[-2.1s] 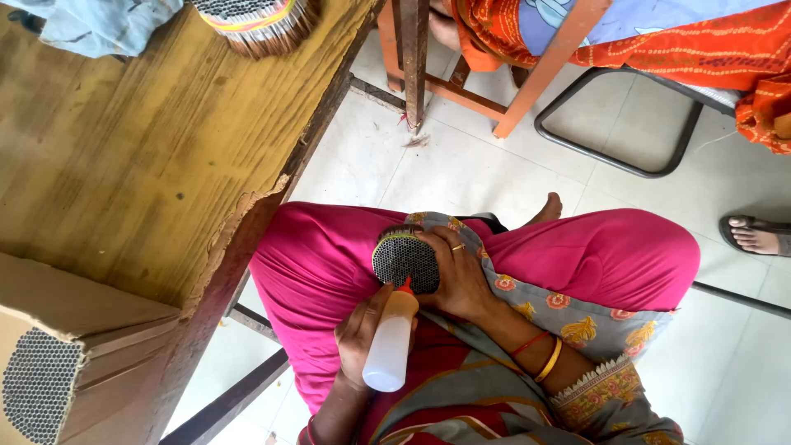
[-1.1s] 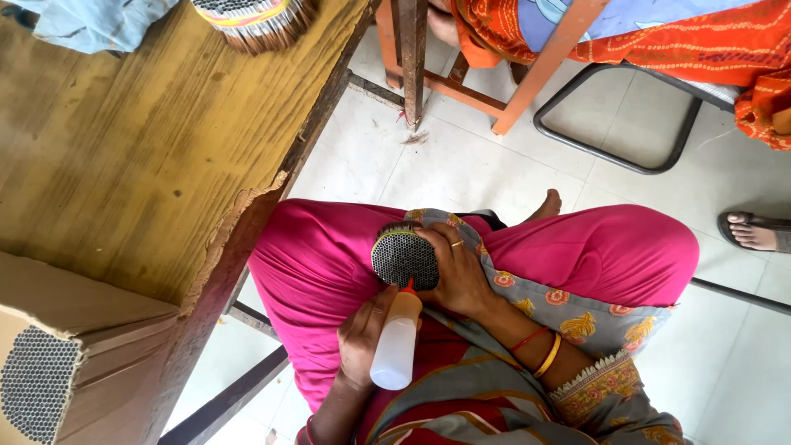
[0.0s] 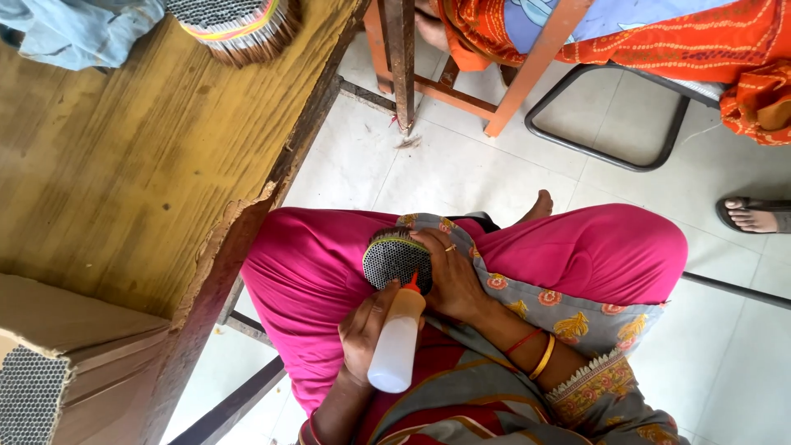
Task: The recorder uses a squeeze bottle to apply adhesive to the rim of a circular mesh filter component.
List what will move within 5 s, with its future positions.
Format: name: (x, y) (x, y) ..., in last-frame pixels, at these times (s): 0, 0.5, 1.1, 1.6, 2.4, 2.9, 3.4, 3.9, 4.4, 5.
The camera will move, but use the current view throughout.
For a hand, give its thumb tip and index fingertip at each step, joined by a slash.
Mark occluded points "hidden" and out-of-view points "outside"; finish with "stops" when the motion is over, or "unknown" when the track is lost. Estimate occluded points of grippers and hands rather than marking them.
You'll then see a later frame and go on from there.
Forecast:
translucent squeeze bottle with red nozzle: (397, 342) (404, 343) (410, 340) (379, 352) (338, 334) (350, 325) (357, 326) (360, 326) (360, 327) (361, 332)
left hand: (423, 312)/(399, 288) (429, 315)/(402, 286) (431, 315)/(406, 283) (409, 323)/(387, 299) (363, 308)/(350, 293) (373, 290)/(350, 269) (381, 291)/(354, 274) (383, 292)/(356, 278) (383, 295)/(356, 281) (384, 302)/(360, 287)
right hand: (406, 288)/(418, 233) (407, 292)/(418, 233) (414, 283)/(417, 233) (404, 300)/(417, 222) stops

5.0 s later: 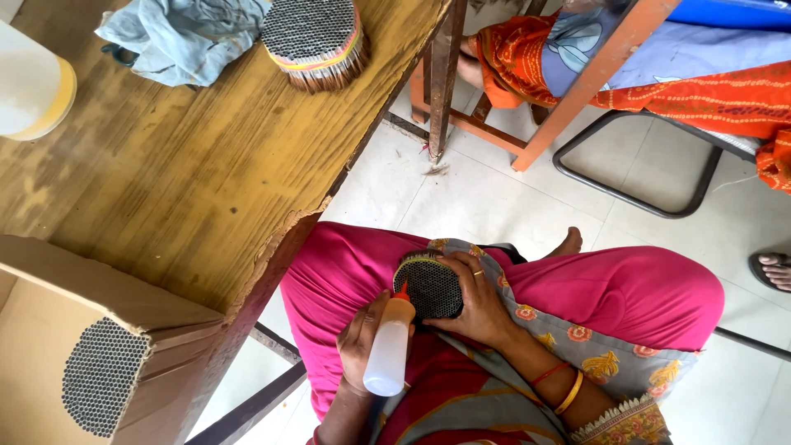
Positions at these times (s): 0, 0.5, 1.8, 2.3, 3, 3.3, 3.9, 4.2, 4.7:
translucent squeeze bottle with red nozzle: (389, 347) (389, 349) (390, 352) (390, 355) (390, 357) (389, 361) stops
left hand: (412, 319)/(391, 303) (412, 322)/(386, 300) (412, 324)/(392, 312) (414, 329)/(390, 311) (413, 332)/(392, 315) (414, 332)/(393, 317) (414, 338)/(395, 322) (413, 337)/(388, 316) (413, 338)/(390, 322)

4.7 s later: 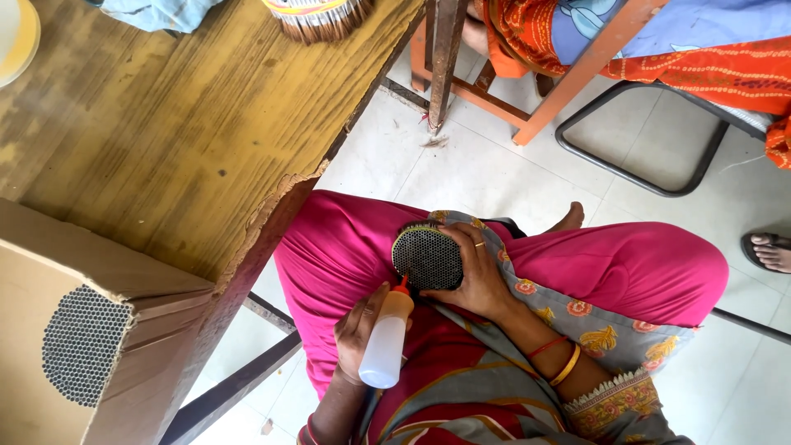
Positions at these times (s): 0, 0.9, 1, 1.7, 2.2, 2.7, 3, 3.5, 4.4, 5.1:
translucent squeeze bottle with red nozzle: (386, 340) (387, 341) (387, 344) (388, 346) (387, 348) (396, 343) (405, 331) (397, 329) (383, 310) (386, 312)
left hand: (412, 314)/(388, 297) (410, 317)/(386, 294) (412, 317)/(389, 299) (410, 320)/(394, 306) (409, 321)/(393, 309) (425, 318)/(410, 299) (429, 307)/(408, 279) (423, 300)/(401, 279) (407, 278)/(384, 259) (412, 283)/(382, 262)

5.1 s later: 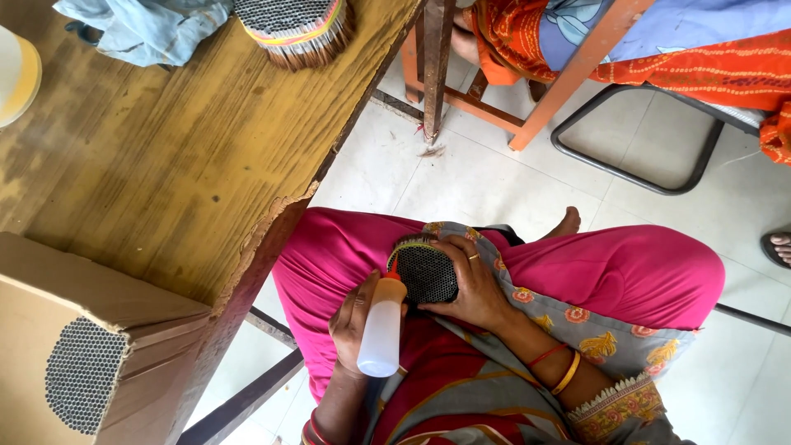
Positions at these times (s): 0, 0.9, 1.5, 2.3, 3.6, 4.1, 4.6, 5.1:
translucent squeeze bottle with red nozzle: (382, 328) (384, 330) (384, 331) (385, 336) (383, 345) stops
left hand: (407, 298)/(377, 279) (405, 301)/(377, 283) (406, 304)/(380, 286) (407, 310)/(377, 285) (407, 318)/(380, 299) (408, 321)/(380, 298) (408, 322)/(382, 302) (407, 323)/(384, 306)

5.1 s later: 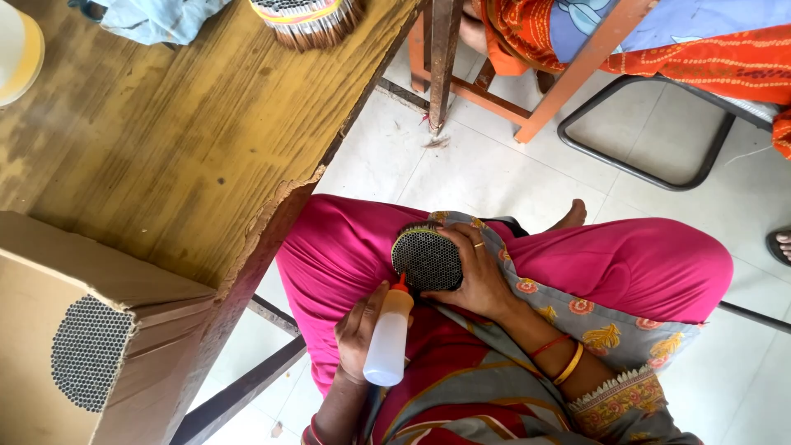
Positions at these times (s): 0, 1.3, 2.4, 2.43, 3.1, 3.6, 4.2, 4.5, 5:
translucent squeeze bottle with red nozzle: (389, 337) (387, 345) (390, 347) (390, 347) (389, 351) (374, 315) (383, 316) stops
left hand: (411, 312)/(389, 295) (412, 318)/(386, 298) (413, 321)/(391, 304) (412, 321)/(391, 304) (410, 327)/(387, 305) (398, 287)/(375, 266) (406, 289)/(381, 271) stops

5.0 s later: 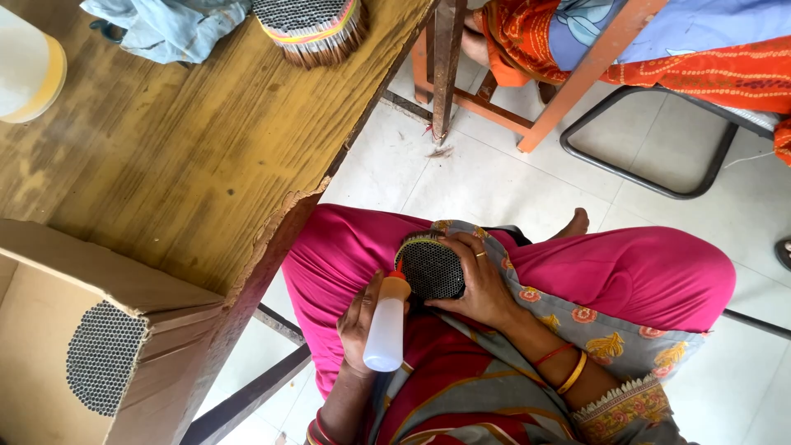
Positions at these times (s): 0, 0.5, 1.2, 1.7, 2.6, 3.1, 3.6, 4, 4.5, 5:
translucent squeeze bottle with red nozzle: (387, 324) (387, 327) (387, 331) (386, 333) (389, 334) (388, 335) (389, 338) stops
left hand: (406, 300)/(380, 276) (408, 303)/(381, 278) (407, 304)/(384, 288) (408, 309)/(385, 292) (407, 309)/(386, 293) (407, 310)/(384, 291) (408, 314)/(382, 294) stops

